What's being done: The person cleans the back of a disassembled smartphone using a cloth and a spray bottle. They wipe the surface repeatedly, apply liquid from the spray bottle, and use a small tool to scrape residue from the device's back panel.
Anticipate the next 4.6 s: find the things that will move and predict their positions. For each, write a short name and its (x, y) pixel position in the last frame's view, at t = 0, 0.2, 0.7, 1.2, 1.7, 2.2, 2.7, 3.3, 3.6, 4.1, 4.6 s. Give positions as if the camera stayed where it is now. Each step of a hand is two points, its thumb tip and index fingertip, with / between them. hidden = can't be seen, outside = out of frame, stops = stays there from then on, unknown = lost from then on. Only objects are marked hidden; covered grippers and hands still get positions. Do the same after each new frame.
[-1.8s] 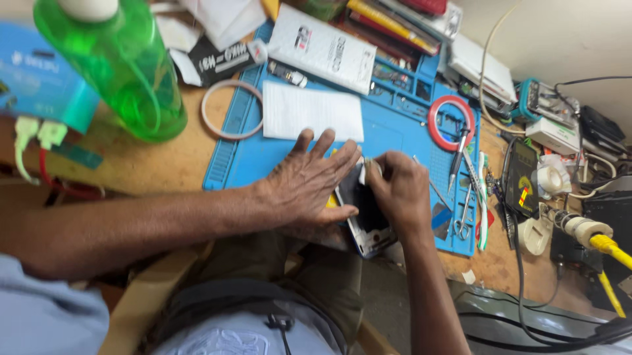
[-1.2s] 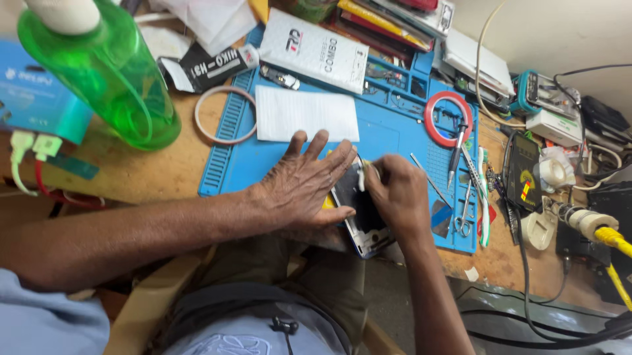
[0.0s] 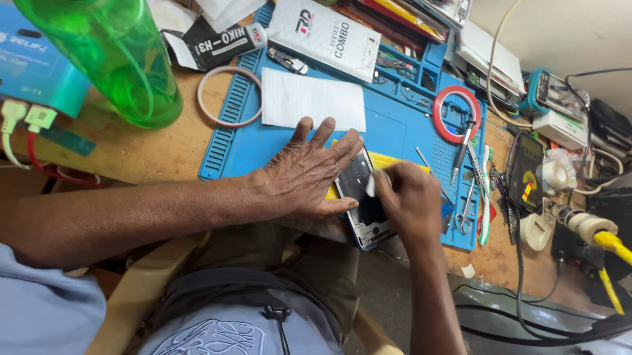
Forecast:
small stained white cloth: (371, 184) (371, 180) (366, 167) (369, 178) (366, 171) (363, 159) (364, 153) (362, 157) (361, 159) (376, 194) (374, 182)
right hand: (376, 174)/(383, 179) (374, 166)/(381, 169) (371, 166)/(377, 163) (375, 158)/(377, 159) (371, 156)/(376, 158) (370, 152)/(374, 154) (370, 155)/(374, 154) (371, 157)/(377, 160) (370, 158)/(376, 161) (380, 177)/(383, 177) (381, 176)/(386, 177)

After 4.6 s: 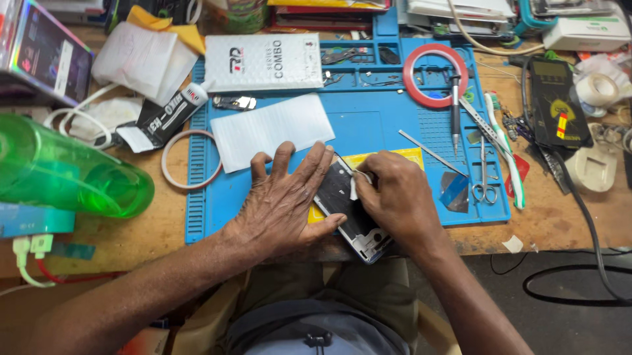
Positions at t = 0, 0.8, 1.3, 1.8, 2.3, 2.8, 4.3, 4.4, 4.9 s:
disassembled smartphone body: (351, 209) (347, 206) (348, 203) (351, 206) (349, 205) (349, 201) (343, 184) stops
small stained white cloth: (354, 185) (373, 209) (383, 217) (393, 233) (388, 222) (423, 232) (437, 199) stops
left hand: (339, 221)/(326, 153) (338, 218)/(324, 150) (337, 219)/(322, 151) (338, 217)/(325, 149) (338, 217)/(325, 149) (335, 214)/(321, 145) (337, 196)/(307, 138) (338, 196)/(308, 137) (347, 224)/(346, 167)
right hand: (358, 177)/(366, 176) (374, 197)/(381, 196) (384, 211)/(392, 211) (394, 220)/(399, 216) (395, 214)/(399, 213) (431, 227)/(431, 212) (364, 245)/(401, 196) (364, 242)/(400, 194) (367, 238)/(403, 188)

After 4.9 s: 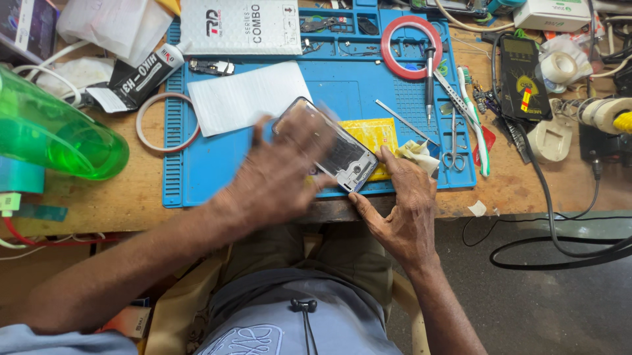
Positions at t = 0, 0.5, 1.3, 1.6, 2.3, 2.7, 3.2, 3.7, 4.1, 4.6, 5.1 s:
disassembled smartphone body: (327, 145) (325, 142) (328, 145) (328, 147) (324, 157) (321, 162) (313, 158) (307, 151) stops
small stained white cloth: (418, 156) (418, 156) (418, 156) (418, 151) (399, 126) (413, 136) stops
yellow padded packet: (361, 143) (361, 143) (361, 143) (361, 143) (342, 150) (331, 148) (320, 145) stops
left hand: (332, 183)/(330, 124) (349, 207)/(368, 167) (351, 193)/(350, 130) (348, 194)/(351, 133) (288, 118)/(286, 120) (276, 149)/(271, 151) (276, 172)/(264, 144) (297, 209)/(265, 156) (281, 207)/(261, 157) (269, 197)/(250, 156) (299, 202)/(269, 154)
right hand: (352, 198)/(387, 147) (358, 201)/(381, 157) (366, 198)/(380, 162) (411, 167)/(414, 146) (404, 129)/(396, 115) (382, 119)/(373, 103) (313, 191)/(320, 136) (326, 174)/(323, 126) (396, 113)/(388, 105) (397, 118)/(386, 97) (374, 145)/(348, 104)

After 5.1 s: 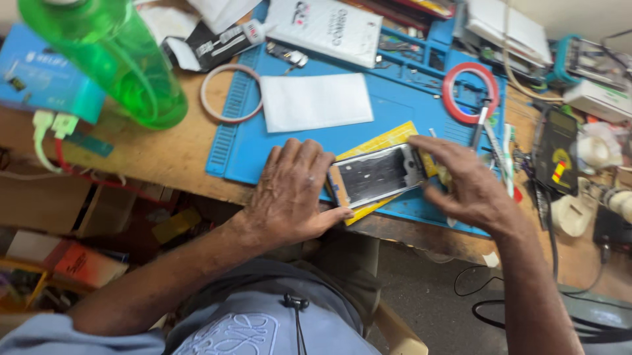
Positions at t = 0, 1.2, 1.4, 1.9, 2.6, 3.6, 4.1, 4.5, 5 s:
disassembled smartphone body: (377, 177) (393, 172) (384, 171) (370, 159) (353, 122) (295, 92) stops
thin black phone bezel frame: hidden hidden (448, 154) (432, 163) (445, 169) (380, 175) (374, 177) stops
left hand: (344, 217)/(330, 163) (368, 202)/(386, 144) (387, 246)/(423, 202) (337, 211)/(358, 172) (341, 150)/(366, 99) (392, 162)/(384, 159) (404, 173)/(388, 171) (399, 184)/(389, 179) (388, 177)/(386, 174)
right hand: (427, 184)/(417, 139) (428, 212)/(462, 186) (439, 213)/(471, 187) (422, 211)/(465, 189) (424, 213)/(475, 190) (409, 192)/(424, 176) (409, 189)/(412, 187) (406, 188)/(409, 190) (405, 189)/(407, 190)

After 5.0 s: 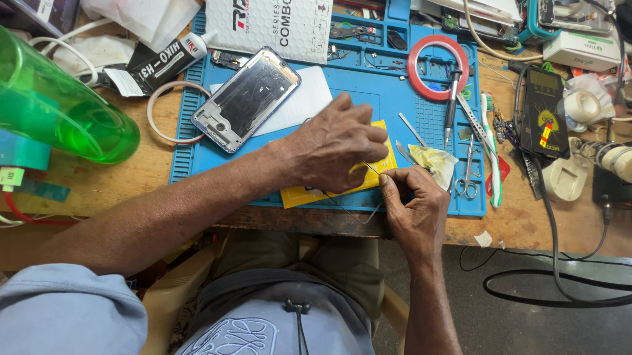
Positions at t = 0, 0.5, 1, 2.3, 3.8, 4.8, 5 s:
thin black phone bezel frame: (344, 170) (341, 167) (343, 171) (338, 177) (340, 174) (356, 168) (357, 152)
left hand: (362, 167)/(359, 165) (364, 169)/(362, 170) (360, 171)/(354, 166) (354, 168)/(345, 166) (341, 155)/(333, 151) (323, 137)/(327, 135) (324, 137)/(327, 135)
right hand: (383, 177)/(386, 177) (381, 177)/(383, 177) (381, 177)/(384, 177) (380, 179)/(383, 178) (384, 179)/(386, 177) (402, 162)/(400, 163) (419, 142)/(412, 143)

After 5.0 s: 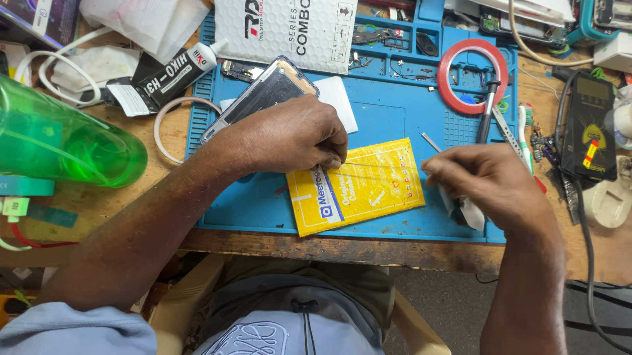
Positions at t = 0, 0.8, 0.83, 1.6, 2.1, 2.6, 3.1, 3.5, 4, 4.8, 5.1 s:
small stained white cloth: (469, 212) (469, 212) (469, 212) (469, 212) (458, 212) (397, 194) (307, 165) (323, 172) (325, 218) (424, 126) (441, 132)
thin black phone bezel frame: (370, 189) (344, 189) (345, 190) (355, 203) (355, 203) (341, 208) (322, 210) (322, 226) (277, 210) (278, 177) (287, 173)
left hand: (335, 164)/(338, 159) (314, 167)/(299, 158) (311, 170)/(298, 158) (317, 236)/(318, 178) (320, 226)/(321, 183) (314, 151)/(316, 148) (304, 152)/(297, 148) (305, 151)/(297, 148) (314, 101)/(305, 90) (292, 62)/(286, 57) (321, 73)/(311, 66)
right hand: (439, 166)/(431, 165) (442, 150)/(436, 130) (441, 150)/(437, 129) (454, 168)/(452, 142) (469, 191)/(465, 177) (421, 168)/(414, 151) (330, 153)/(337, 149) (341, 162)/(342, 153) (355, 187)/(358, 168) (426, 116)/(418, 85) (333, 151)/(333, 146)

